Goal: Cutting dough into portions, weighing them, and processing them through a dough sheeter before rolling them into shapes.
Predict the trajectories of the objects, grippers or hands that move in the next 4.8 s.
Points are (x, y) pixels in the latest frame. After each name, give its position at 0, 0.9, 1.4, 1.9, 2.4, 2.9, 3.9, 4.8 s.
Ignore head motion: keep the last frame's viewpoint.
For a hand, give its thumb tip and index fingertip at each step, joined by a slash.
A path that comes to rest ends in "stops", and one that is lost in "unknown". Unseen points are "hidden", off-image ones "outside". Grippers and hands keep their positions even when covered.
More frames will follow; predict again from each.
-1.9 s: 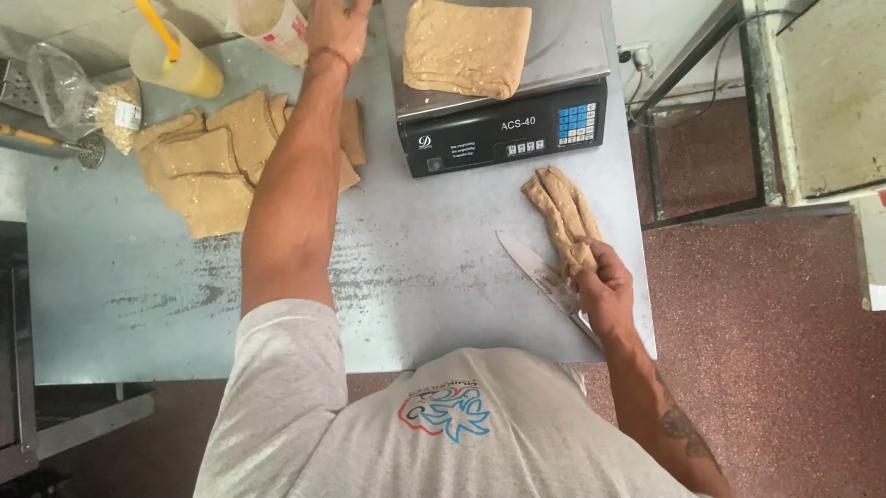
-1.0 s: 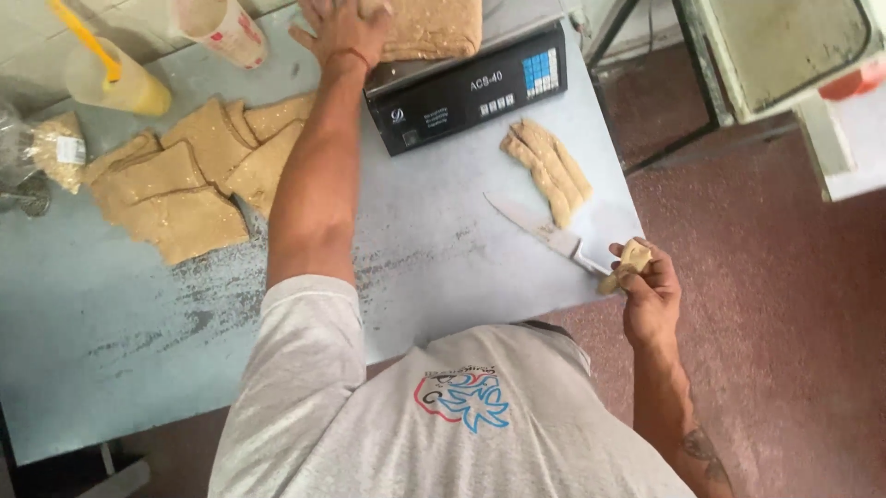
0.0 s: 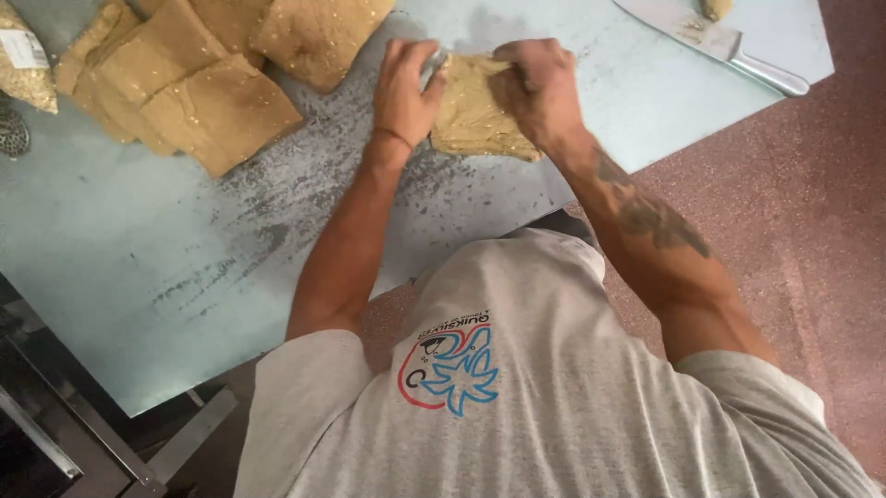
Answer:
square dough slab: (482, 108) (493, 111) (498, 101) (494, 110) (553, 40) (543, 8) (551, 34) (551, 34)
square dough slab: (324, 36) (324, 36) (324, 36) (324, 36) (324, 36) (324, 36) (324, 36) (245, 63)
bunch of dough strips: (716, 8) (716, 8) (716, 8) (716, 8) (716, 8) (716, 8) (457, 68) (79, 251)
small dough scrap: (485, 64) (483, 73) (507, 69) (502, 72) (525, 23) outside hidden hidden
left hand: (442, 71)/(438, 43) (492, 129)/(493, 110) (460, 161)/(467, 127) (472, 71)/(451, 66) (528, 19)/outside (543, 72)/(552, 13) (484, 60)/(473, 41) (135, 231)/(129, 235)
right hand: (508, 58)/(490, 60) (505, 83)/(497, 88) (496, 193)/(481, 147) (548, 91)/(546, 80) (577, 18)/(565, 8) (539, 117)/(536, 39) (498, 89)/(512, 63) (280, 18)/(298, 10)

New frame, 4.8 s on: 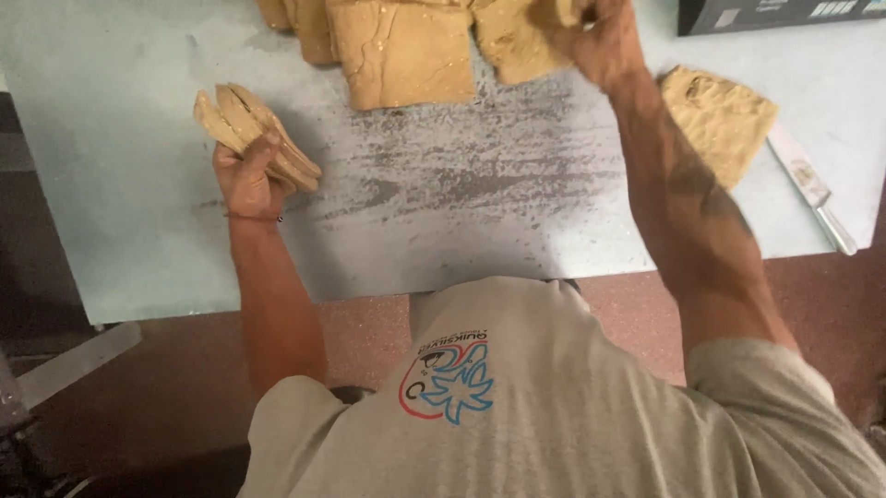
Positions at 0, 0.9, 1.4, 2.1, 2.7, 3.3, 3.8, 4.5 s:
square dough slab: (523, 39) (582, 233) (582, 233) (582, 233) (560, 214) (564, 212) (548, 209) (562, 244)
bunch of dough strips: (255, 136) (415, 189) (300, 231) stops
short dough strip: hidden (514, 182) (532, 246) (533, 173) (549, 164) (531, 159) hidden hidden
left hand: (275, 134)/(264, 135) (432, 205)/(420, 182) (526, 229)/(524, 240) (374, 149)/(368, 139) (532, 166)/(522, 161) (516, 168)/(515, 165) (497, 255)/(502, 220) (512, 202)/(522, 168)
right hand: (538, 10)/(574, 15) (513, 195)/(498, 165) (516, 270)/(497, 225) (538, 181)/(526, 156) (574, 171)/(577, 161) (537, 166)/(534, 177) (527, 256)/(516, 234) (529, 214)/(523, 181)

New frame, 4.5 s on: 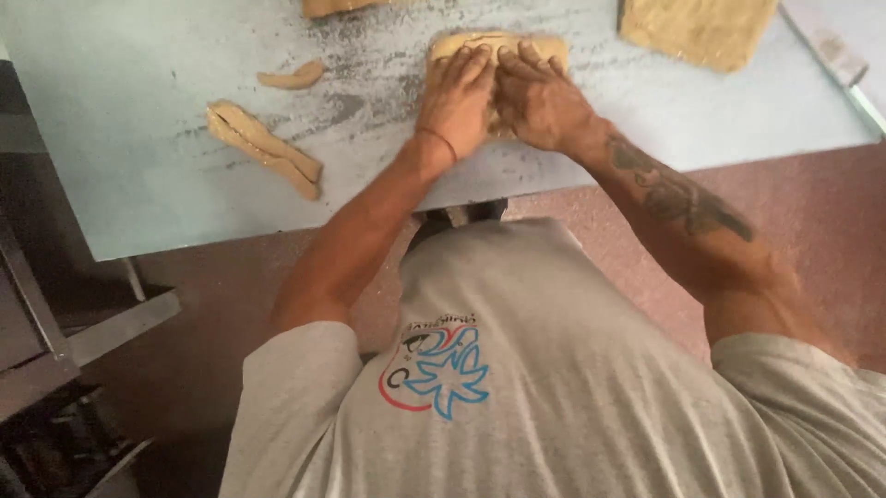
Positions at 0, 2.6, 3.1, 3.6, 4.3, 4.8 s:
square dough slab: (497, 80) (498, 99) (493, 111) (497, 90) (489, 140) (510, 152)
left hand: (485, 97)/(493, 57) (500, 89)/(498, 39) (491, 141)/(488, 83) (519, 119)/(512, 50) (418, 124)/(434, 90) (518, 126)/(510, 71)
right hand: (501, 105)/(494, 70) (498, 86)/(488, 45) (505, 125)/(509, 95) (499, 102)/(510, 42) (592, 119)/(601, 85) (510, 174)/(516, 119)

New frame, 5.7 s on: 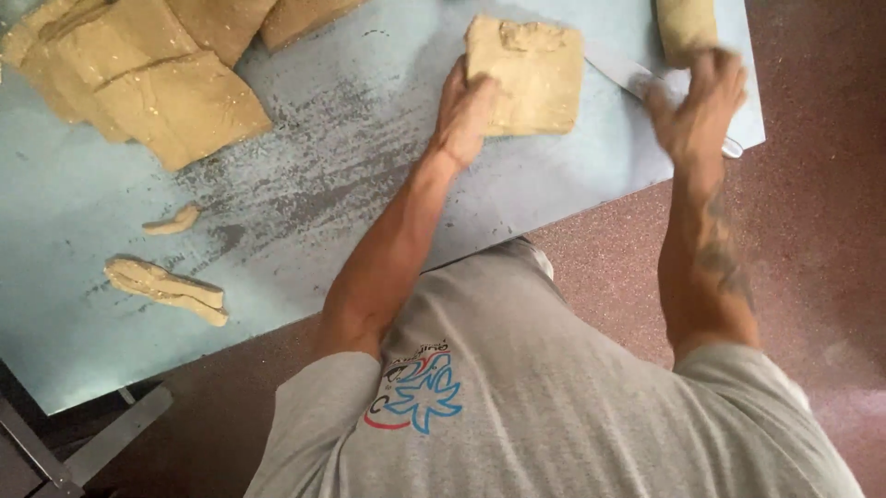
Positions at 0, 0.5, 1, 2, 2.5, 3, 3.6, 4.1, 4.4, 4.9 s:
square dough slab: (525, 77) (410, 144) (425, 158) (422, 167) (418, 155) (422, 162) (414, 178) (423, 155) (415, 185) (414, 184)
left hand: (496, 88)/(497, 61) (382, 159)/(388, 142) (420, 119)/(400, 76) (405, 172)/(407, 136) (427, 122)/(414, 60) (431, 161)/(424, 107) (411, 190)/(399, 139) (425, 166)/(437, 109) (420, 256)/(425, 188) (368, 189)/(399, 162)
right hand: (655, 83)/(684, 51) (444, 169)/(433, 165) (432, 106)/(433, 70) (440, 155)/(436, 149) (417, 115)/(425, 79) (419, 159)/(423, 120) (429, 187)/(426, 138) unknown

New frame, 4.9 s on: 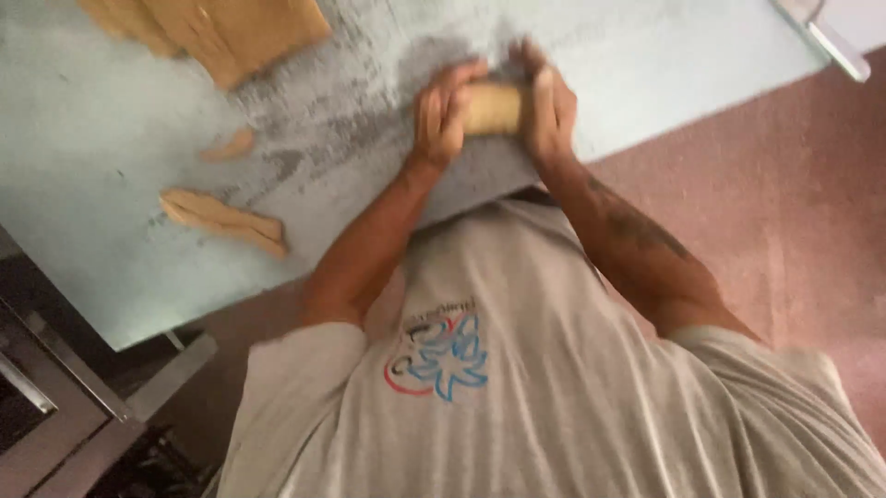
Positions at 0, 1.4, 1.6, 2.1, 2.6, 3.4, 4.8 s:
square dough slab: (493, 109) outside stops
square dough slab: (252, 36) (237, 25) (257, 16) (478, 67) (472, 50) (469, 40) (462, 64)
white-handled knife: (811, 18) (778, 28) (761, 25) (773, 23) stops
left hand: (447, 112)/(475, 85) (238, 41)/(225, 42) (284, 46)/(258, 23) (446, 69)/(415, 5) (489, 98)/(494, 87) (475, 85)/(480, 66) (451, 25)/(455, 21)
right hand: (555, 87)/(539, 58) (777, 86)/(788, 53) (765, 57)/(775, 40) (518, 58)/(541, 23) (524, 98)/(543, 81) (489, 91)/(478, 73) (485, 27)/(479, 7)

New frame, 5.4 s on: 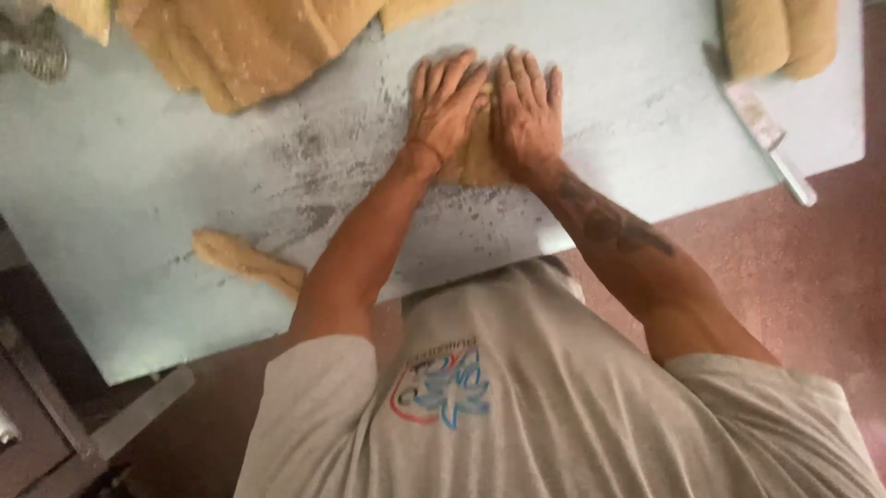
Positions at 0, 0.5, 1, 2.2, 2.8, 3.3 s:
square dough slab: (482, 133) (470, 122) (490, 134) (494, 142) (490, 146) (496, 157)
left hand: (483, 92)/(491, 61) (506, 211)/(493, 149) (490, 101)/(496, 57) (501, 117)/(504, 62) (499, 146)/(498, 86) (479, 176)/(477, 124)
right hand: (498, 94)/(504, 55) (494, 120)/(509, 77) (496, 105)/(508, 62) (504, 119)/(503, 77) (501, 142)/(505, 101) (522, 154)/(525, 124)

